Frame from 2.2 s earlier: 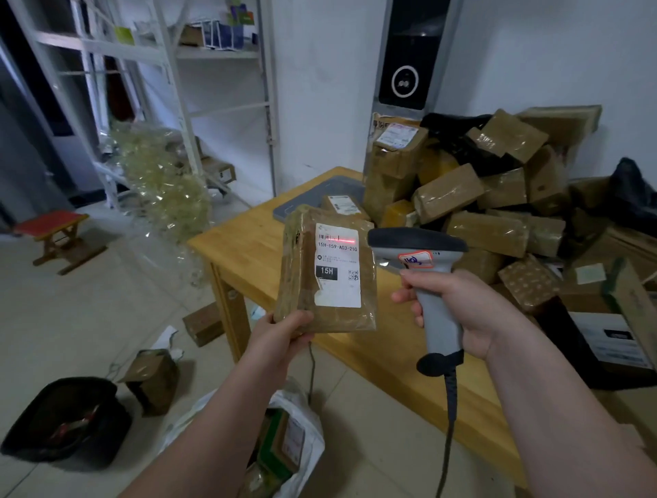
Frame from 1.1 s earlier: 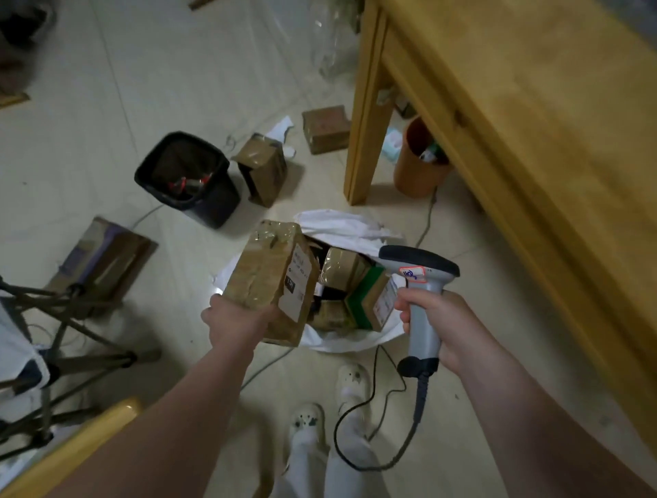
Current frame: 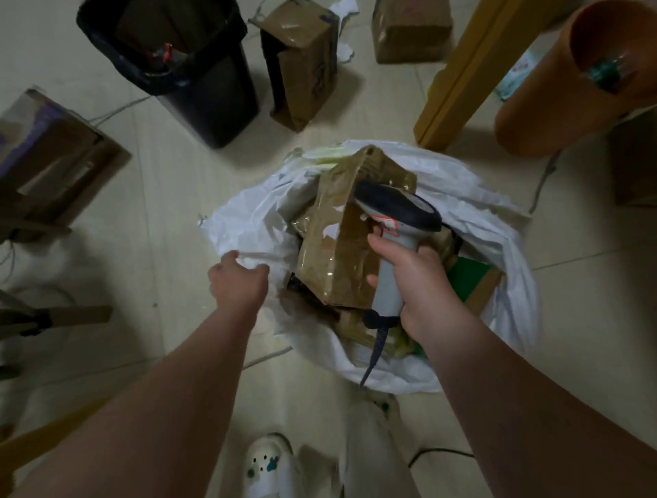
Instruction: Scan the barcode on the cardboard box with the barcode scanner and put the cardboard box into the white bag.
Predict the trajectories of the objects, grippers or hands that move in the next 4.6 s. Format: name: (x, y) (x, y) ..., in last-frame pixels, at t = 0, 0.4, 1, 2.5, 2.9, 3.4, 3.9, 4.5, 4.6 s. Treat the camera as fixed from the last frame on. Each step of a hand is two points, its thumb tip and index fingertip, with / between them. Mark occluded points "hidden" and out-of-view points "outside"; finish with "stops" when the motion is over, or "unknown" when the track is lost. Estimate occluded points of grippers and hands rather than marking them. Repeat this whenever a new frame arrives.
gray and black barcode scanner: (395, 241) (396, 246) (395, 254) (492, 321) outside hidden hidden hidden hidden
white woven bag: (375, 267) (371, 268) (360, 268) (321, 284) (339, 314) stops
left hand: (263, 266)/(238, 253) (276, 271)/(276, 277) (281, 255)/(284, 259) (228, 281)/(186, 263) (241, 277)/(221, 269) unknown
right hand: (368, 234)/(379, 232) (370, 241)/(380, 234) (365, 249)/(379, 244) (437, 325)/(439, 311) (629, 425)/(623, 383) unknown

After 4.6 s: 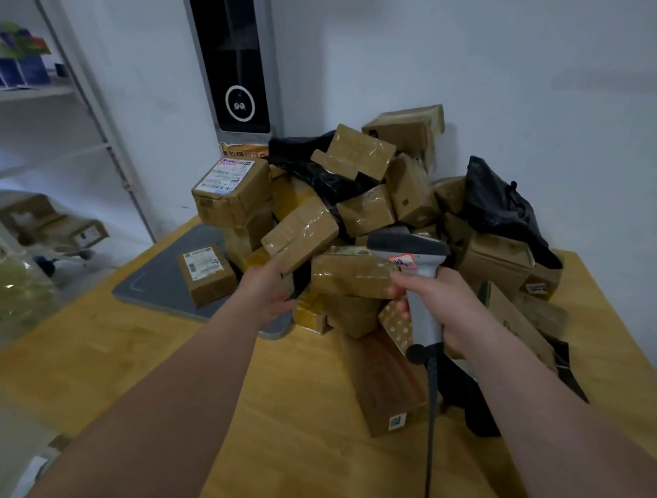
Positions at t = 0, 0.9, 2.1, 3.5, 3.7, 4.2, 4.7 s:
gray and black barcode scanner: (417, 277) (406, 271) (346, 408) outside outside outside outside
cardboard box with shipping label and small white sticker: (300, 233) (309, 244) (228, 413) outside outside outside outside
left hand: (290, 254)/(273, 266) (281, 252)/(282, 250) (180, 423)/(187, 424) outside outside outside outside
right hand: (389, 274)/(393, 275) (381, 267)/(382, 268) (330, 441)/(333, 429) outside outside outside outside

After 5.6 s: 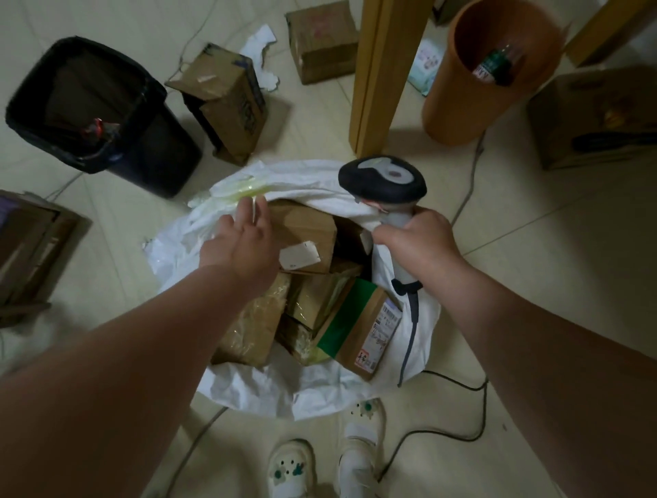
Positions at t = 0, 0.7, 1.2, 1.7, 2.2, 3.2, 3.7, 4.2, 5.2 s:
white woven bag: (298, 290) (296, 313) stops
cardboard box with shipping label and small white sticker: (300, 238) (301, 270) stops

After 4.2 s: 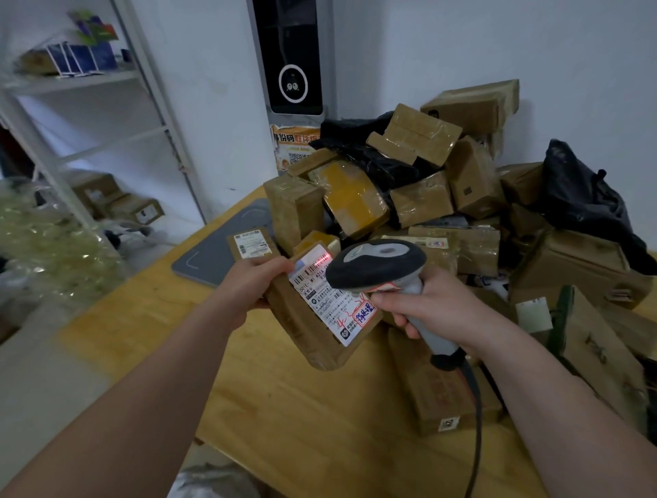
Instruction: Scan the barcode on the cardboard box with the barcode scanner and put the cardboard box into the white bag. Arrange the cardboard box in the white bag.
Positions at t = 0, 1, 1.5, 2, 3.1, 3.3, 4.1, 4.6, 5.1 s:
gray and black barcode scanner: (398, 287) (189, 438) outside (188, 447) (280, 397) hidden hidden hidden hidden
white woven bag: (214, 484) (214, 484) (214, 484) (214, 484) (214, 484) (214, 484) outside outside outside
cardboard box with red and blue marked label: (323, 305) (109, 463) outside outside outside outside outside outside outside
left hand: (296, 264)/(293, 267) (88, 416)/(96, 412) outside outside outside outside outside outside outside
right hand: (368, 296)/(381, 306) (174, 448)/(186, 456) outside (185, 455)/(192, 452) outside outside outside outside (137, 496)/(154, 492)

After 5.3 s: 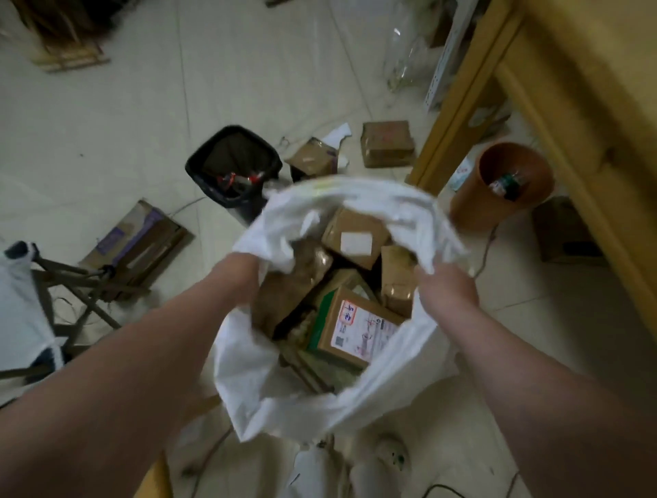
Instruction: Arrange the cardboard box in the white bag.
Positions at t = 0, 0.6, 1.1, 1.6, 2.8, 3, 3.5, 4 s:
white woven bag: (339, 303) (357, 285) (346, 250) (353, 291) (362, 269) (357, 279) (358, 281) (496, 403)
left hand: (248, 266)/(253, 253) (250, 246)/(264, 231) (236, 246)/(237, 225) (267, 296)/(261, 283) (264, 298)/(262, 276) (265, 309)/(257, 284) (299, 283)/(294, 256) outside
right hand: (427, 251)/(434, 253) (352, 206)/(345, 226) (481, 169)/(479, 178) (414, 265)/(411, 240) (447, 303)/(443, 304) (441, 310)/(436, 307) (437, 309)/(430, 286) outside

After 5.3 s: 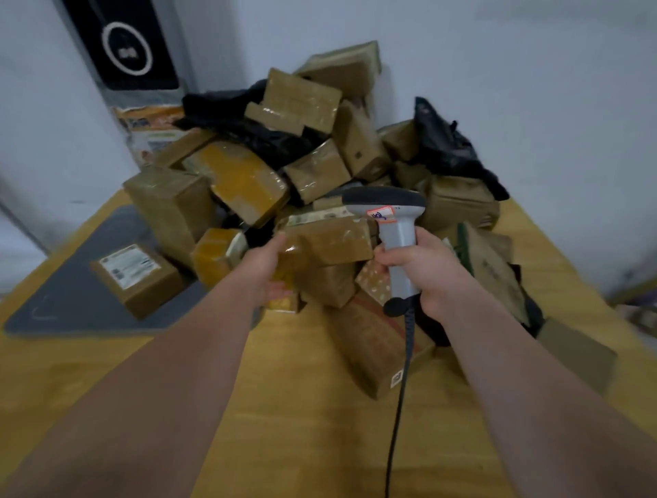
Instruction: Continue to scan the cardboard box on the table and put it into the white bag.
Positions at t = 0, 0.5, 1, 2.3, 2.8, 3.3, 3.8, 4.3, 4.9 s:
gray and black barcode scanner: (393, 231) (389, 218) (294, 290) outside outside outside (354, 442) (441, 340) (456, 292)
long taped cardboard box with pale label: (324, 238) (309, 225) (192, 324) outside outside outside hidden hidden hidden
flat cardboard box with red print and 9021 sticker: (375, 344) (375, 344) (375, 344) (375, 344) (375, 344) (375, 344) (375, 344) (371, 340) (351, 320)
left hand: (286, 233)/(274, 249) (278, 219)/(270, 228) (144, 299)/(145, 295) outside outside outside (235, 452)/(235, 430) (391, 373)/(358, 341) (349, 360)/(316, 314)
right hand: (372, 261)/(377, 240) (366, 235)/(371, 221) (274, 310)/(282, 291) outside outside outside (324, 452)/(338, 450) (413, 339)/(413, 332) (425, 295)/(417, 282)

